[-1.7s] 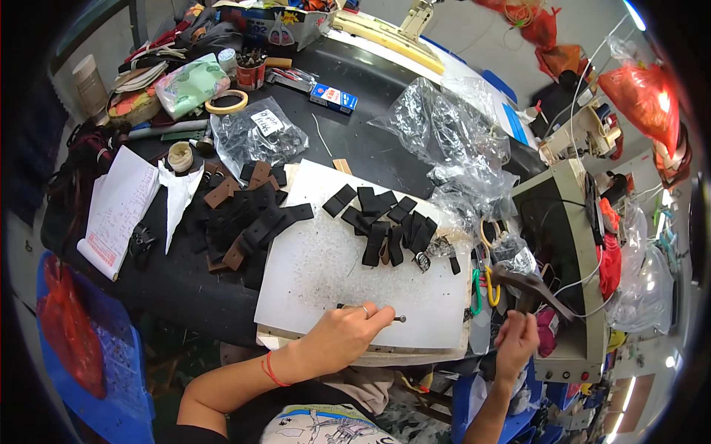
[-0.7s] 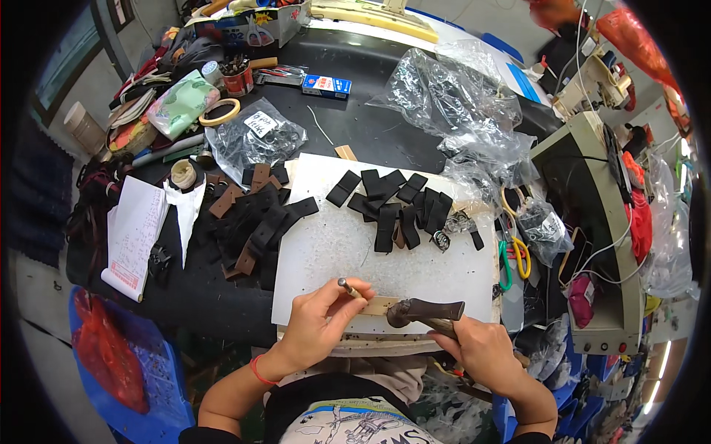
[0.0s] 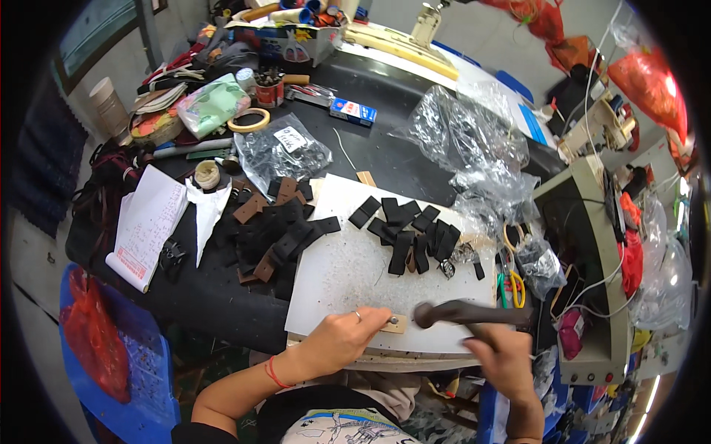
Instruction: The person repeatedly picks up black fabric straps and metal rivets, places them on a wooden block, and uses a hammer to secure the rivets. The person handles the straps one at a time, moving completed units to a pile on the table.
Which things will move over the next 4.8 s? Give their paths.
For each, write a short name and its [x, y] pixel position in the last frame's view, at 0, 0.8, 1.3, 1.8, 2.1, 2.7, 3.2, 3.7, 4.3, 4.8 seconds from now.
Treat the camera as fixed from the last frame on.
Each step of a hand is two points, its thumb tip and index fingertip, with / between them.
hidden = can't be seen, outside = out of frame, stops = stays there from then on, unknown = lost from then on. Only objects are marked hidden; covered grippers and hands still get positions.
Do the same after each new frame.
hammer with wooden handle: [478, 327] [452, 344] [523, 294] [519, 304] stops
metal punch rod: [392, 321] [382, 317] [374, 265] [365, 217] [377, 317] [363, 335] stops
tan rectangular template with holes: [392, 324] [386, 324] [326, 233] [357, 273] [357, 273] [357, 273] [357, 273] [363, 287] [384, 324] [385, 322]
black fabric strap: hidden [379, 315] [308, 237] hidden hidden hidden hidden hidden hidden hidden
black fabric strap: [364, 211] [364, 211] [364, 211] [370, 206] [392, 304] hidden hidden hidden hidden hidden
black fabric strap: [448, 243] [448, 243] [448, 243] [451, 241] [463, 277] [384, 322] [386, 323] [379, 321] [365, 320] hidden
left hand: [376, 328]/[387, 314] [371, 326]/[376, 308] [309, 253]/[306, 245] [358, 221]/[357, 208] [368, 310]/[381, 288] [360, 331]/[375, 306] [358, 331]/[365, 322] [357, 332]/[367, 323] [354, 333]/[365, 310] [358, 331]/[367, 321]
right hand: [470, 341]/[487, 335] [444, 345]/[455, 341] [520, 298]/[527, 292] [465, 239]/[464, 219] [475, 283]/[477, 273] [399, 323]/[399, 318] [399, 343]/[403, 329] [382, 285]/[375, 274] [391, 325]/[390, 318] [402, 327]/[408, 316]

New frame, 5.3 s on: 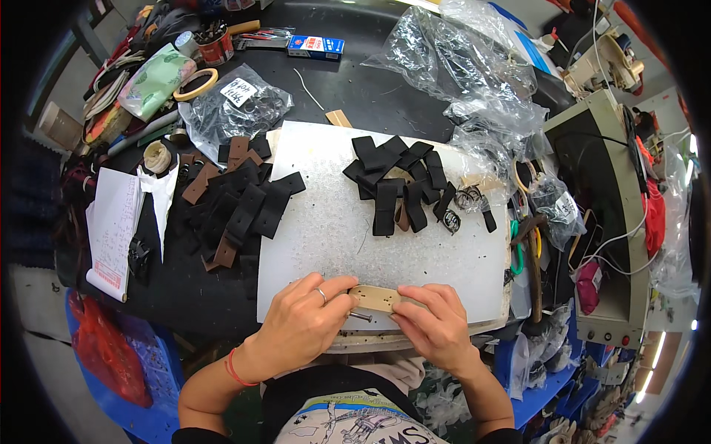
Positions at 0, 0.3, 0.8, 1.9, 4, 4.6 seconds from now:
hammer with wooden handle: [533, 255] [533, 255] [533, 255] [571, 257] [604, 320] [453, 317]
metal punch rod: [358, 315] [360, 308] [370, 279] [421, 299] [396, 290] [370, 288]
tan rectangular template with holes: [374, 297] [375, 299] [388, 304] [359, 321] [359, 321] [376, 309]
black fabric strap: hidden hidden hidden [354, 287] hidden [371, 288]
left hand: [341, 312]/[352, 300] [339, 311]/[352, 300] [374, 293]/[381, 283] [388, 313]/[409, 292] [358, 302]/[385, 281] [357, 306]/[360, 285]
right hand: [398, 317]/[399, 305] [399, 319]/[395, 307] [400, 318]/[394, 307] [573, 267]/[566, 266] [488, 309]/[503, 296] [445, 319]/[458, 308]

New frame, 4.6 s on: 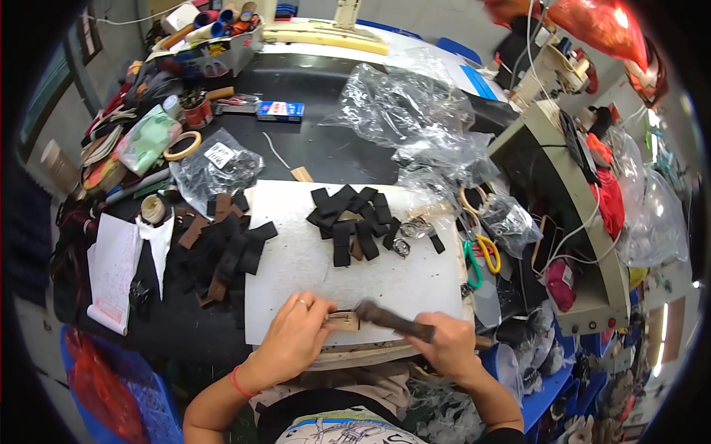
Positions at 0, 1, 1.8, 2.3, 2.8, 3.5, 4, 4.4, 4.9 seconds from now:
hammer with wooden handle: [420, 332] [486, 266] stops
metal punch rod: [340, 312] [332, 252] [324, 328] [328, 338] [326, 337] [330, 336] [321, 333] [327, 337] [331, 340]
tan rectangular template with holes: [341, 321] hidden [291, 265] [291, 265] [291, 265] [347, 313] [338, 318] stops
black fabric strap: [341, 245] [342, 240] [342, 317] [342, 319] [340, 319] [340, 324] [320, 318] hidden hidden
left hand: [330, 328]/[331, 310] [332, 255]/[320, 237] [326, 336]/[319, 286] [318, 335]/[324, 321] [322, 333]/[320, 325] [319, 335]/[321, 327] [319, 339]/[320, 303] [317, 333]/[322, 324] [314, 335]/[322, 324]
right hand: [413, 334]/[423, 323] [370, 256]/[354, 230] [361, 316]/[358, 308] [372, 310]/[371, 298] [364, 331]/[360, 318] [358, 310]/[354, 300] [349, 316]/[348, 311] [353, 316]/[356, 304] [364, 336]/[363, 322]

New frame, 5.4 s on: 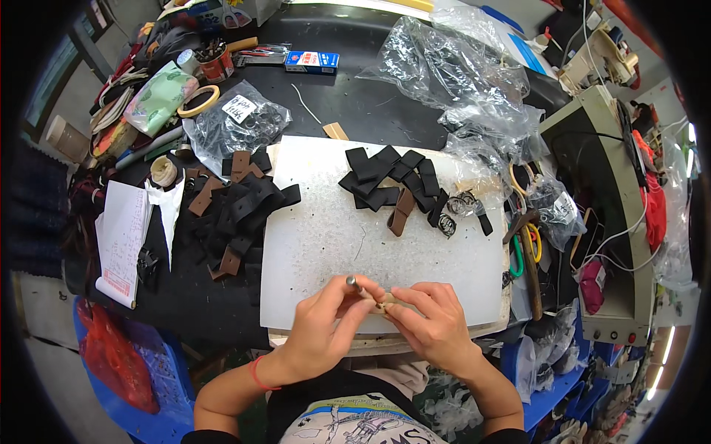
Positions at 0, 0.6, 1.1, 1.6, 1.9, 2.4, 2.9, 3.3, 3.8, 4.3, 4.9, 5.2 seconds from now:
hammer with wooden handle: [528, 254] [531, 249] [552, 257] [489, 302] [447, 325] [443, 326] [591, 336] [436, 320] [499, 283] [530, 248] stops
metal punch rod: [361, 291] [389, 312] [415, 300] [412, 305] [369, 265] [347, 286] [392, 303] [365, 287] [348, 266] [357, 218] [367, 164] [360, 185]
tan rectangular template with holes: [378, 306] [366, 311] [352, 317] [352, 317] [352, 317] [352, 317] [352, 317] [352, 317] [343, 283] [242, 185] [286, 203] [306, 211]
black fabric strap: hidden [348, 294] [348, 294] [348, 294] hidden hidden hidden hidden [355, 265] [230, 198] hidden hidden
left hand: [361, 302]/[368, 288] [379, 313]/[388, 301] [384, 314]/[403, 294] [384, 317]/[404, 297] [372, 285]/[373, 269] [349, 297]/[357, 283] [357, 315]/[382, 294] [361, 297]/[360, 283] [320, 275]/[318, 258] [241, 203]/[235, 194] [382, 188]/[361, 164] [364, 199]/[351, 172]
right hand: [396, 319]/[392, 307] [518, 257]/[526, 247] [548, 258]/[543, 263] [473, 318]/[480, 307] [431, 337]/[455, 328] [428, 337]/[462, 334] [534, 340]/[519, 322] [421, 331]/[449, 321] [489, 290]/[497, 282] [464, 264]/[471, 243] [430, 188]/[430, 180] [419, 170]/[414, 151]

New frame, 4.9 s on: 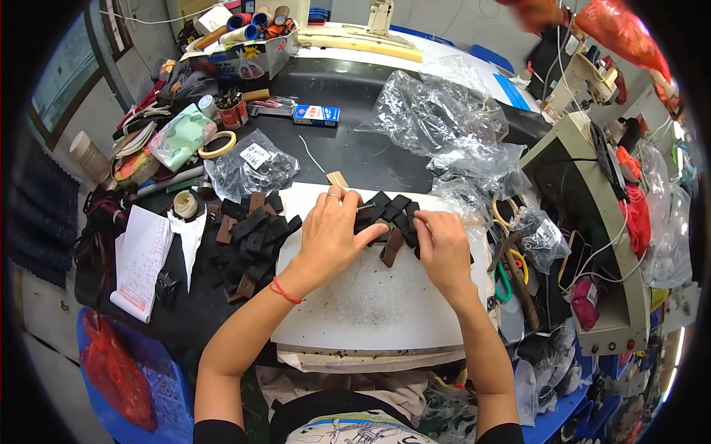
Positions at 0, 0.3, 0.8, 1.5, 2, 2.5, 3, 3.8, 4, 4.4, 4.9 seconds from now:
metal punch rod: [362, 206] [357, 225] [349, 335] [350, 340] [351, 342] [351, 339] [347, 335] [345, 332] [345, 332] [346, 334] [352, 335]
tan rectangular template with holes: [295, 238] [311, 245] [335, 256] [335, 256] [335, 256] [335, 256] [328, 263] [373, 319] [369, 323] stops
black fabric strap: hidden [363, 231] [366, 321] hidden hidden hidden hidden hidden hidden hidden hidden
black fabric strap: hidden [403, 227] [399, 252] [359, 313] [361, 312] [358, 312] [362, 316] [338, 312] [338, 312] [338, 312] hidden
left hand: [375, 227]/[358, 207] [360, 237]/[349, 214] [347, 342]/[350, 312] [339, 338]/[345, 327] [337, 335]/[347, 324] [342, 336]/[347, 325] [337, 333]/[347, 323] [348, 331]/[346, 285] [348, 332]/[346, 285] [345, 334]/[351, 299] [341, 332]/[346, 323]
right hand: [416, 225]/[415, 218] [407, 210]/[402, 195] [420, 261]/[414, 248] [396, 318]/[396, 306] [389, 337]/[385, 323] [384, 313]/[380, 298] [349, 266]/[337, 253] [376, 312]/[373, 305] [374, 316]/[372, 309] [369, 318]/[369, 309] [388, 335]/[386, 321]

